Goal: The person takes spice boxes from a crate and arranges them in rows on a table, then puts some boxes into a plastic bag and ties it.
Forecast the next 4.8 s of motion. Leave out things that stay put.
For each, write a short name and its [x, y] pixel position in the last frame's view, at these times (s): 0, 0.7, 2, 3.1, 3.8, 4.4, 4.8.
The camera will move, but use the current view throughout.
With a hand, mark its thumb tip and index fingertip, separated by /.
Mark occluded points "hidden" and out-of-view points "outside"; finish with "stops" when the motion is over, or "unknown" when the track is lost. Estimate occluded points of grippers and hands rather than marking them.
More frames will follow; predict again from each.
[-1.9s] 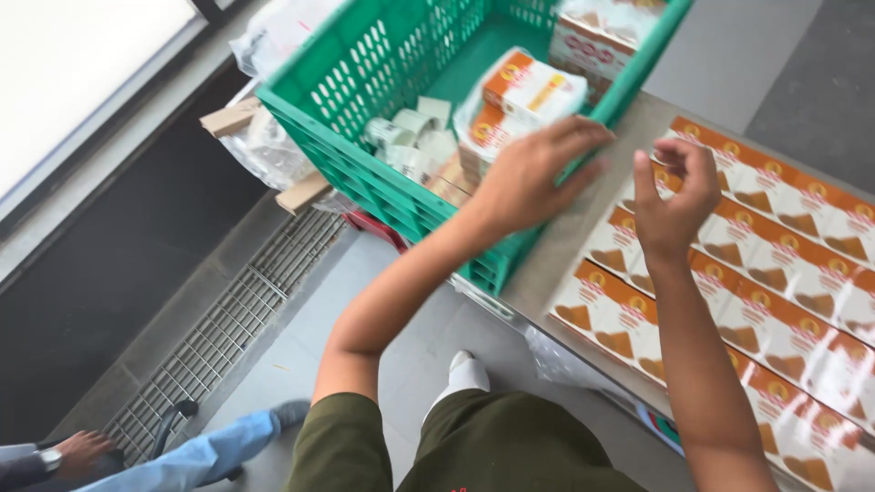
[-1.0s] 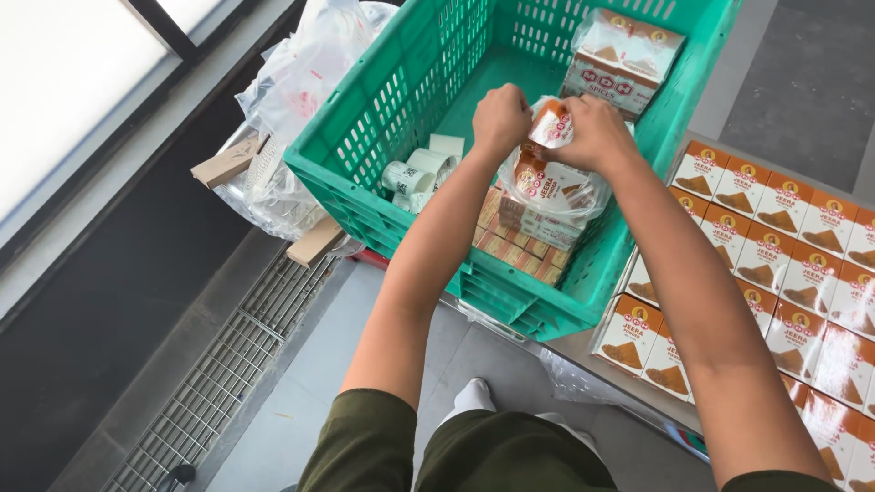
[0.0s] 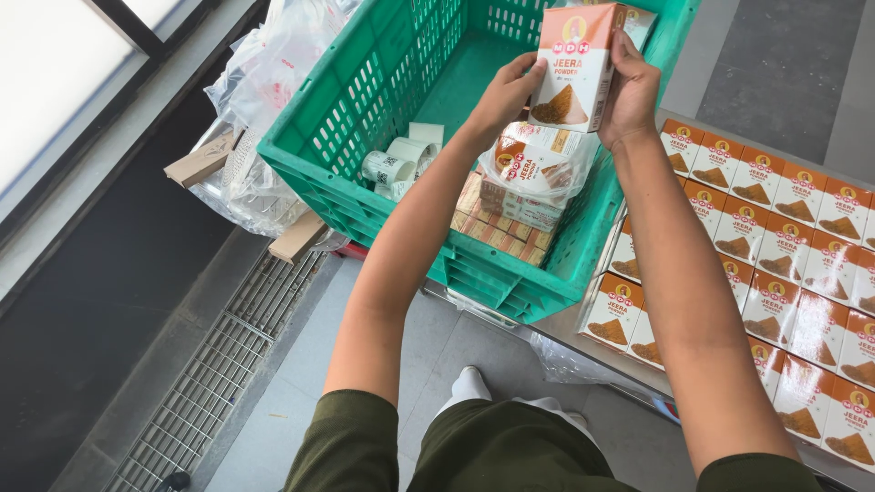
orange and white jeera powder box: [574, 68] [560, 51] outside [845, 423] [863, 440] hidden hidden
orange and white jeera powder box: hidden hidden hidden hidden hidden [572, 180] [547, 146]
clear plastic bag of spice boxes: [537, 167] [537, 167] [537, 167] [537, 167] [537, 167] [537, 167] [553, 190]
left hand: [543, 63]/[545, 56] [526, 44]/[522, 31] [844, 400]/[839, 354] [802, 457]/[807, 437] [816, 450]/[823, 430] [661, 207]/[664, 196] [528, 135]/[532, 129]
right hand: [621, 38]/[593, 20] [577, 64]/[592, 37] [869, 415]/outside [825, 440]/[837, 438] [832, 431]/[863, 437] [654, 200]/[649, 171] [543, 144]/[545, 126]

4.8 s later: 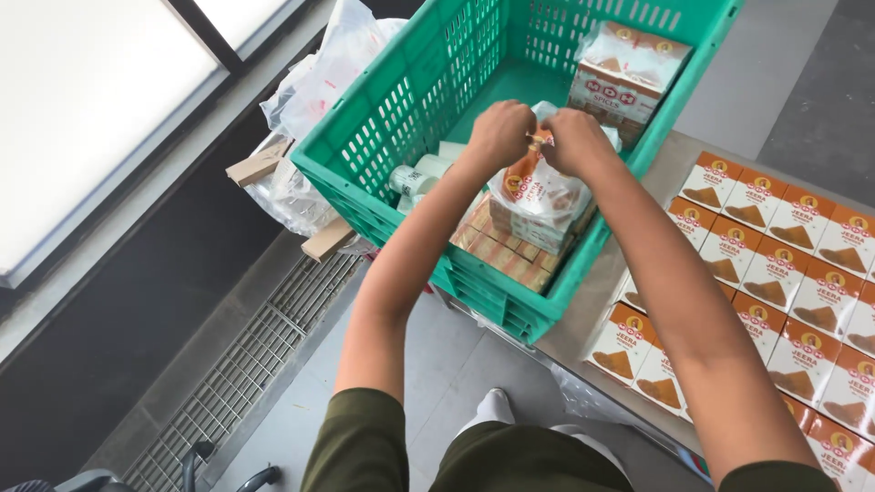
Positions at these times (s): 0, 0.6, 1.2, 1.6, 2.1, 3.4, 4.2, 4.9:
orange and white jeera powder box: [536, 148] [534, 136] [540, 155] [543, 128] [649, 132] outside outside outside
left hand: [524, 138]/[528, 133] [523, 134]/[524, 127] [539, 119]/[531, 144] [532, 82]/[548, 104] [647, 157]/[637, 117] outside outside outside
right hand: [538, 147]/[542, 131] [536, 158]/[555, 113] [539, 167]/[540, 145] [546, 131]/[563, 107] [686, 122]/[685, 105] outside outside outside

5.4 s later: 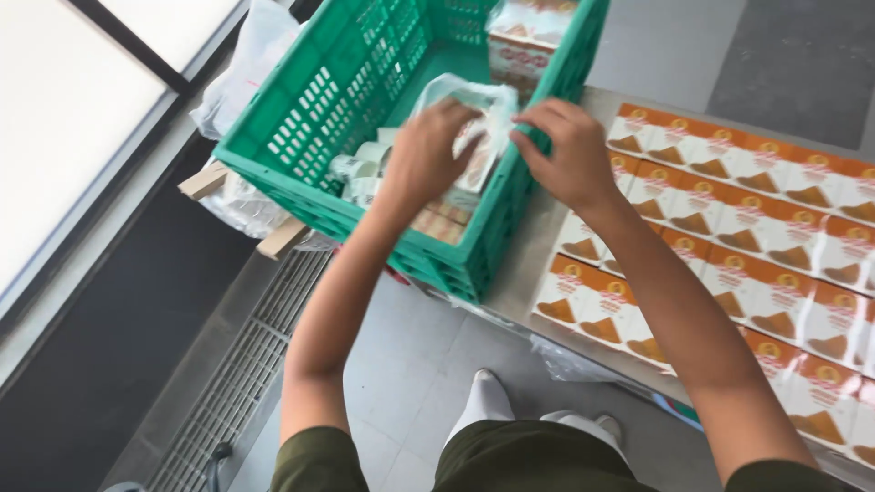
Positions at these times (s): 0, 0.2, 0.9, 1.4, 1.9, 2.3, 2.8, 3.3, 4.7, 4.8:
orange and white jeera powder box: hidden [433, 128] [436, 118] [481, 60] [764, 172] outside outside outside outside outside
left hand: [482, 139]/[482, 121] [438, 120]/[433, 101] [434, 133]/[434, 122] [458, 92]/[434, 66] [687, 199]/[673, 156] [850, 311]/[836, 277] outside outside [859, 470]/outside [850, 454]/[868, 434]
right hand: [511, 135]/[515, 121] [443, 127]/[445, 111] [459, 158]/[467, 113] [509, 55]/[496, 44] [780, 169]/[735, 150] outside outside outside outside outside

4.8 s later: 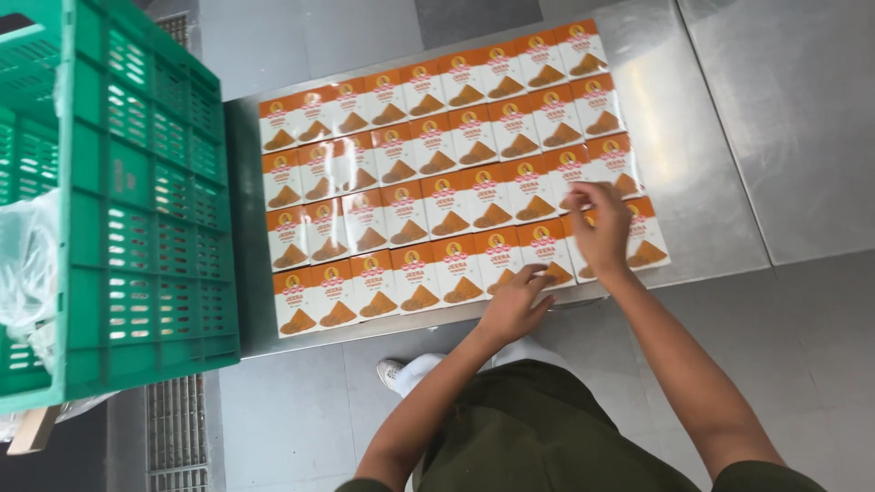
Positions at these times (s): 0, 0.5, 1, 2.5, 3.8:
orange and white jeera powder box: hidden hidden outside [117, 223] [259, 49]
clear plastic bag of spice boxes: [27, 260] [27, 260] [27, 260] [192, 244] [39, 259]
left hand: [553, 300]/[556, 276] [376, 344]/[374, 331] [171, 473]/[163, 447] [164, 225]/[144, 181] [287, 62]/[282, 19]
right hand: [569, 199]/[572, 188] outside outside [197, 208]/[173, 177] [346, 101]/[381, 44]

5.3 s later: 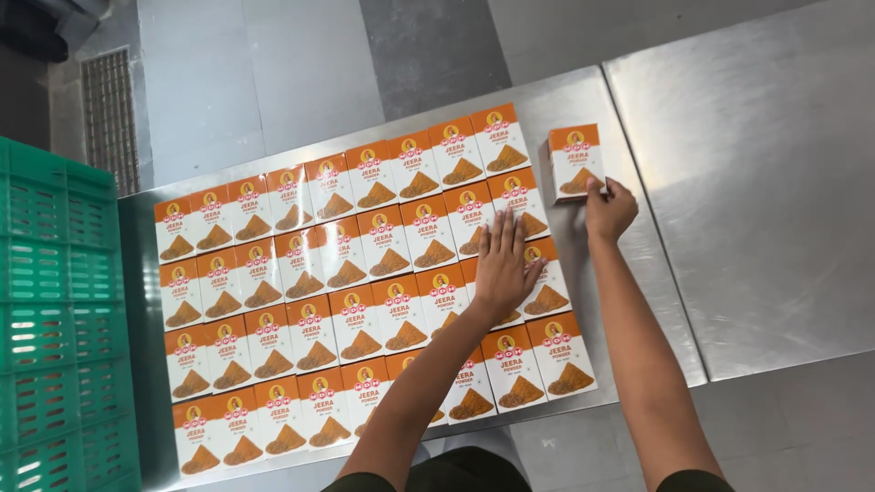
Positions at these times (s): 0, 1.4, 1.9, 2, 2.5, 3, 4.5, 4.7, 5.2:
orange and white jeera powder box: [576, 163] [546, 125] [547, 124] [547, 123] [556, 126] [567, 131] hidden hidden hidden
orange and white jeera powder box: hidden hidden hidden hidden hidden hidden [45, 368] [41, 380] [13, 391]
clear plastic bag of spice boxes: outside outside outside outside outside outside [23, 403] [37, 386] [21, 391]
left hand: [544, 258]/[517, 218] [546, 249]/[518, 211] [547, 247]/[519, 209] [547, 248]/[519, 210] [550, 256]/[518, 214] [410, 328]/[399, 291] [22, 396]/[14, 374] [39, 379]/[30, 365] [23, 381]/[19, 362]
right hand: [589, 178]/[604, 178] [557, 139]/[574, 138] [559, 139]/[574, 138] [559, 139]/[575, 137] [563, 141]/[587, 140] [510, 166]/[537, 158] [45, 381]/[50, 366] [37, 406]/[45, 387] [12, 423]/[6, 394]

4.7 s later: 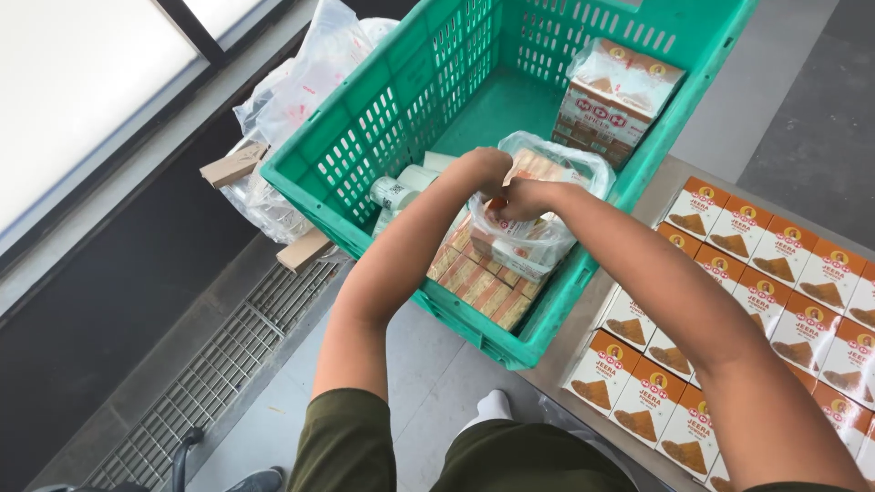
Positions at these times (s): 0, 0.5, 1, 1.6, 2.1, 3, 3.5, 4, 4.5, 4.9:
orange and white jeera powder box: [503, 204] [519, 203] [546, 162] [563, 106] [512, 83] [695, 115] outside outside outside outside
left hand: [492, 199]/[491, 184] [489, 192]/[497, 178] [538, 110]/[527, 79] [577, 164]/[530, 74] [524, 93]/[494, 69] [660, 168]/[654, 87] outside outside outside outside
right hand: [490, 219]/[485, 207] [503, 224]/[495, 196] [537, 123]/[545, 108] [562, 88]/[590, 74] [537, 111]/[564, 68] [650, 159]/[776, 113] outside outside outside outside

